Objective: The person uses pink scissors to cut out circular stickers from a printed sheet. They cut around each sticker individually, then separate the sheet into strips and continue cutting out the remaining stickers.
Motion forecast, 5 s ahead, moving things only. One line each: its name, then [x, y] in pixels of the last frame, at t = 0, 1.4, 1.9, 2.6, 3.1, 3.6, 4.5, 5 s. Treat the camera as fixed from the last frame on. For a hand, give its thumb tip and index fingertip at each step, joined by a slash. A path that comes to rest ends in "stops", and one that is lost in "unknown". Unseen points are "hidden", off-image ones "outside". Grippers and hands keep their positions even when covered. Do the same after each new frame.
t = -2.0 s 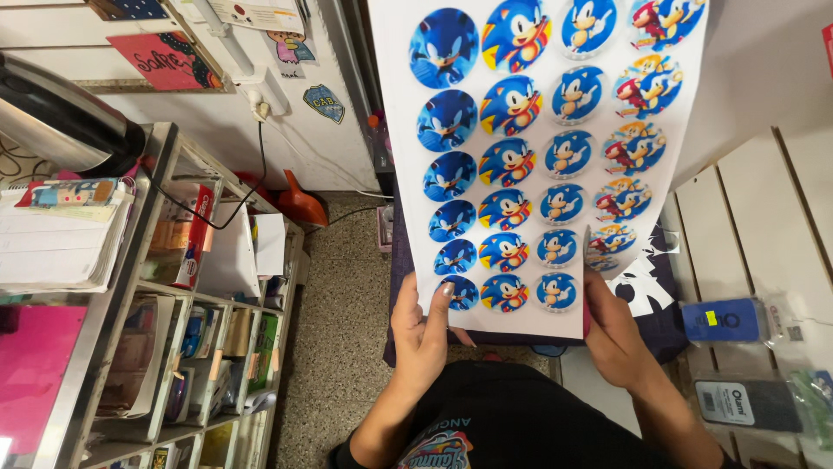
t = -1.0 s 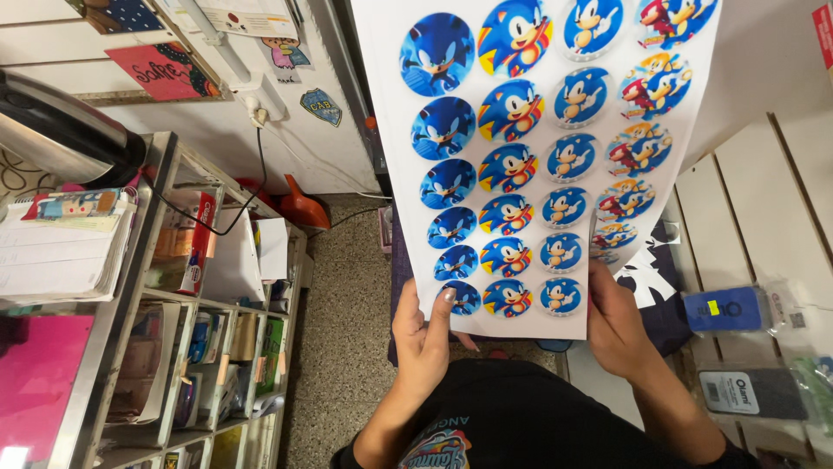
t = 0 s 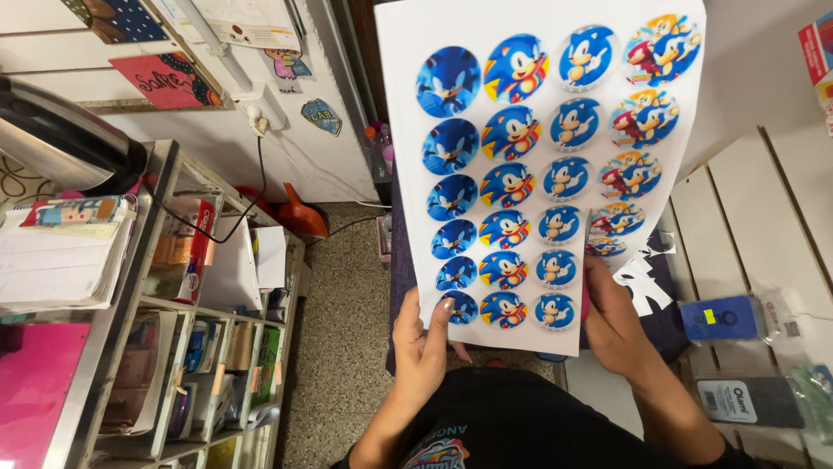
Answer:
Sonic sticker sheet: [523, 185] [496, 227] [498, 233] [501, 237] [504, 246] [502, 253] [497, 256] [494, 256]
pink scissors: [586, 280] [573, 262] [577, 259] [580, 261] [580, 260] [579, 257] [578, 255] [573, 246]
left hand: [447, 304]/[447, 292] [449, 280]/[401, 247] [455, 284]/[409, 251] [457, 287]/[414, 252] [457, 294]/[417, 261] [455, 300]/[415, 267] [452, 295]/[415, 260] [450, 294]/[415, 257]
right hand: [570, 290]/[560, 261] [564, 308]/[551, 272] [566, 305]/[555, 276] [578, 298]/[555, 272] [581, 299]/[561, 273] [572, 298]/[550, 271] [574, 280]/[551, 254] [569, 267]/[547, 244]

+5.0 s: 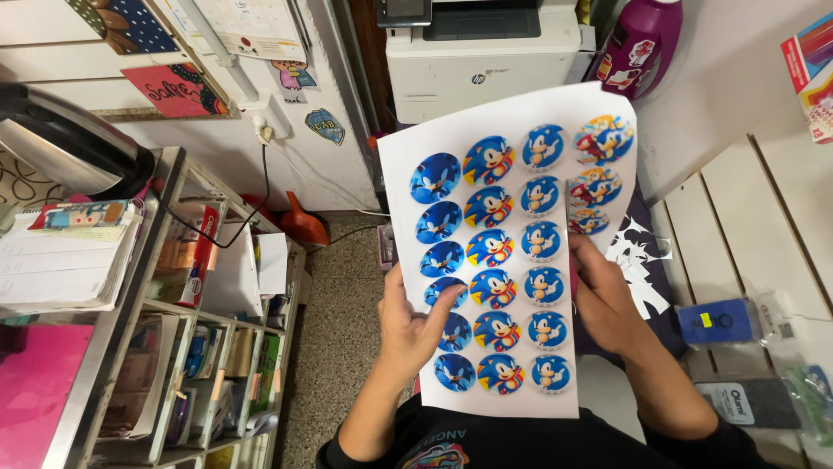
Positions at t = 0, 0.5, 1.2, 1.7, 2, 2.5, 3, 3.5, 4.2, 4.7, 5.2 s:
Sonic sticker sheet: [495, 254] [488, 254] [490, 257] [488, 257] [487, 256] [481, 260] [480, 267] [475, 265] [457, 265] [410, 241] [430, 196]
pink scissors: [571, 245] [564, 228] [563, 219] [558, 200] [555, 198] [554, 218] [551, 209] [539, 207] [508, 196] [509, 194] [529, 219]
sticker strip with multicolored characters: hidden hidden [591, 172] [593, 166] [586, 165] [566, 164] [563, 170] [544, 166] [510, 164] [467, 212] [467, 212]
left hand: [452, 291]/[418, 255] [452, 288]/[416, 252] [452, 288]/[420, 250] [452, 289]/[420, 251] [455, 287]/[423, 249] [451, 288]/[416, 252] [450, 292]/[418, 257] [447, 292]/[415, 256] [434, 279]/[408, 250] [396, 252]/[369, 234] [414, 247]/[368, 208]
right hand: [567, 265]/[546, 244] [559, 247]/[540, 226] [560, 237]/[539, 220] [555, 233]/[536, 216] [549, 219]/[533, 206] [542, 227]/[523, 199] [545, 224]/[526, 198] [531, 218]/[518, 203] [501, 210]/[487, 200] [497, 194]/[494, 192] [508, 229]/[523, 204]

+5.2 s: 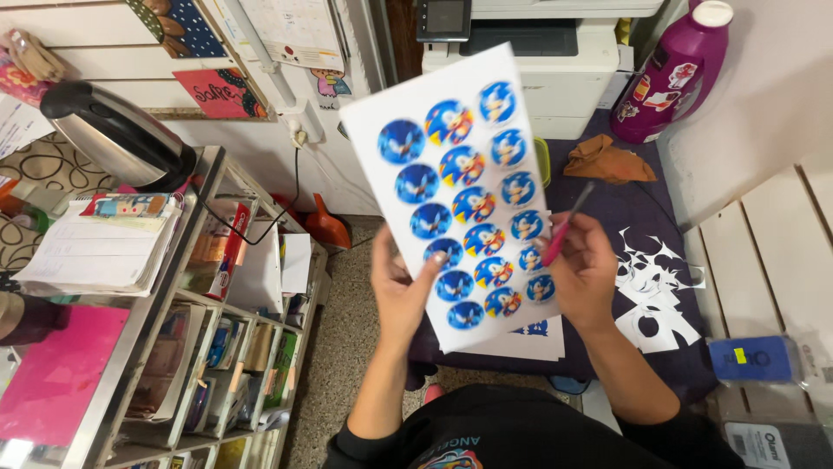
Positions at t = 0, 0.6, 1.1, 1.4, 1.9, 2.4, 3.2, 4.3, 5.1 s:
Sonic sticker sheet: [462, 206] [379, 151] [452, 144] [466, 143] [472, 143] [486, 148] [500, 158] [503, 170] [462, 158]
pink scissors: [561, 234] [524, 305] [541, 333] [544, 329] [544, 329] [548, 329] [550, 329] [555, 335] [541, 348]
left hand: [444, 255]/[400, 213] [397, 256]/[369, 233] [441, 246]/[417, 222] [451, 244]/[428, 220] [456, 245]/[432, 219] [466, 248]/[445, 224] [476, 258]/[456, 234] [478, 266]/[461, 240] [451, 254]/[433, 234]
right hand: [539, 244]/[555, 219] [521, 311]/[504, 295] [533, 343]/[524, 341] [535, 341]/[519, 324] [535, 338]/[519, 326] [539, 337]/[525, 329] [543, 338]/[533, 336] [542, 341]/[534, 341] [531, 363]/[516, 337]

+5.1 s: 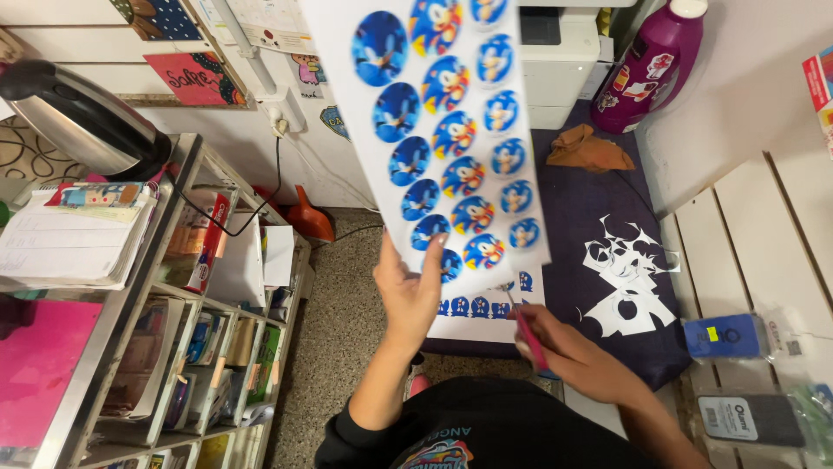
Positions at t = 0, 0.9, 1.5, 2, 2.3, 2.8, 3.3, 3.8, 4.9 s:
Sonic sticker sheet: [449, 143] [480, 173] [494, 181] [492, 179] [489, 178] [490, 176] [498, 177] [506, 176] [507, 184]
pink scissors: [527, 332] [549, 323] [548, 321] [548, 317] [545, 312] [545, 304] [546, 282] [551, 264] [553, 257]
left hand: [439, 239]/[421, 220] [465, 258]/[450, 232] [473, 272]/[455, 249] [474, 272]/[454, 246] [473, 271]/[453, 245] [475, 267]/[455, 240] [480, 267]/[462, 239] [486, 269]/[468, 240] [489, 275]/[472, 255]
right hand: [518, 346]/[503, 322] [542, 335]/[521, 293] [537, 329]/[519, 308] [533, 327]/[522, 301] [533, 321]/[523, 290] [537, 313]/[522, 289] [536, 305]/[525, 285] [536, 299]/[527, 274] [546, 295]/[525, 271]

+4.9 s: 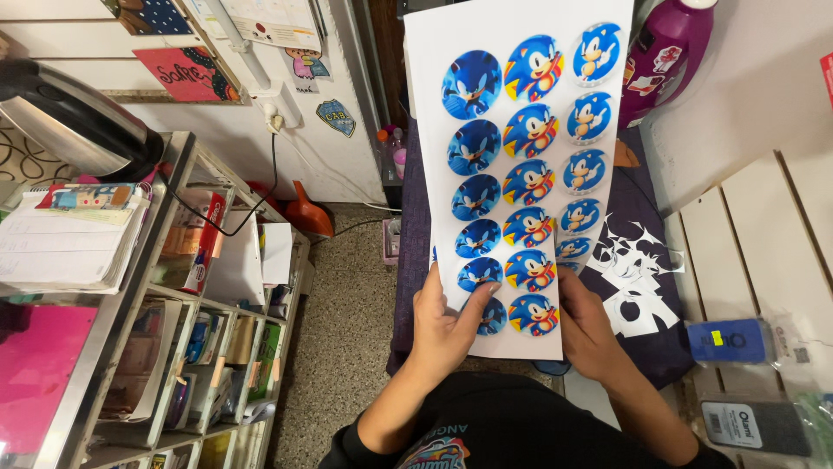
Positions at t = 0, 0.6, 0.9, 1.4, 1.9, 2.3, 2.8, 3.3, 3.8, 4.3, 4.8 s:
Sonic sticker sheet: [510, 189] [510, 199] [517, 206] [513, 206] [514, 211] [514, 216] [512, 220] [524, 229] [524, 232] [520, 234] [519, 239]
pink scissors: [557, 263] [554, 257] [562, 272] [558, 258] [561, 250] [559, 245] [558, 246] [571, 239] [576, 228] stops
left hand: [491, 284]/[473, 264] [494, 290]/[480, 273] [500, 295]/[486, 278] [499, 296]/[485, 279] [504, 297]/[490, 275] [502, 301]/[490, 277] [502, 304]/[489, 280] [507, 313]/[492, 276] [509, 317]/[495, 279] stops
right hand: [550, 302]/[528, 277] [551, 294]/[528, 274] [559, 289]/[536, 265] [555, 287]/[531, 267] [556, 283]/[533, 261] [556, 281]/[534, 260] [554, 277]/[535, 255] [554, 275]/[545, 249] [558, 270]/[547, 239] [556, 266]/[545, 235] [551, 267]/[542, 240]

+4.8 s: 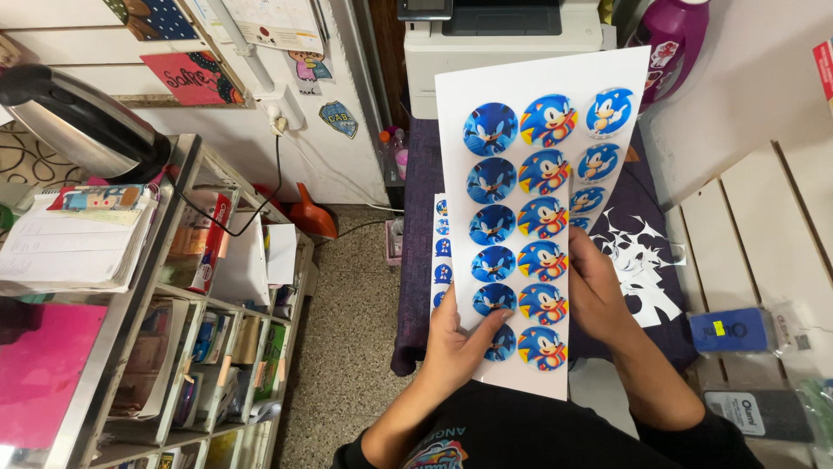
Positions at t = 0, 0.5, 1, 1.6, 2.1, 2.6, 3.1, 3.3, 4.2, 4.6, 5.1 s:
Sonic sticker sheet: [519, 231] [514, 236] [522, 241] [518, 243] [515, 249] [514, 255] [518, 260] [519, 265] [527, 274] [515, 246] [464, 240]
pink scissors: [570, 221] [565, 237] [572, 238] [567, 215] [562, 211] [561, 208] [565, 208] [568, 220] [584, 220] [602, 180] [505, 193]
sticker strip with blue Sonic circles: hidden [592, 172] [602, 177] [589, 169] [581, 175] [581, 181] [584, 185] [585, 188] [602, 184] [626, 153] [508, 243]
left hand: [508, 311]/[493, 272] [503, 315]/[489, 279] [505, 318]/[493, 288] [507, 315]/[493, 285] [506, 317]/[494, 285] [505, 323]/[495, 295] [506, 328]/[494, 300] [505, 331]/[494, 299] [508, 337]/[501, 302] [479, 323]/[476, 291] [455, 282]/[444, 268]
right hand: [552, 259]/[543, 233] [555, 251]/[541, 233] [559, 252]/[547, 229] [556, 240]/[544, 221] [549, 236]/[540, 220] [548, 236]/[540, 220] [554, 236]/[545, 218] [555, 233]/[546, 218] [569, 230]/[562, 210] [589, 189]/[581, 187] [495, 191]/[496, 203]

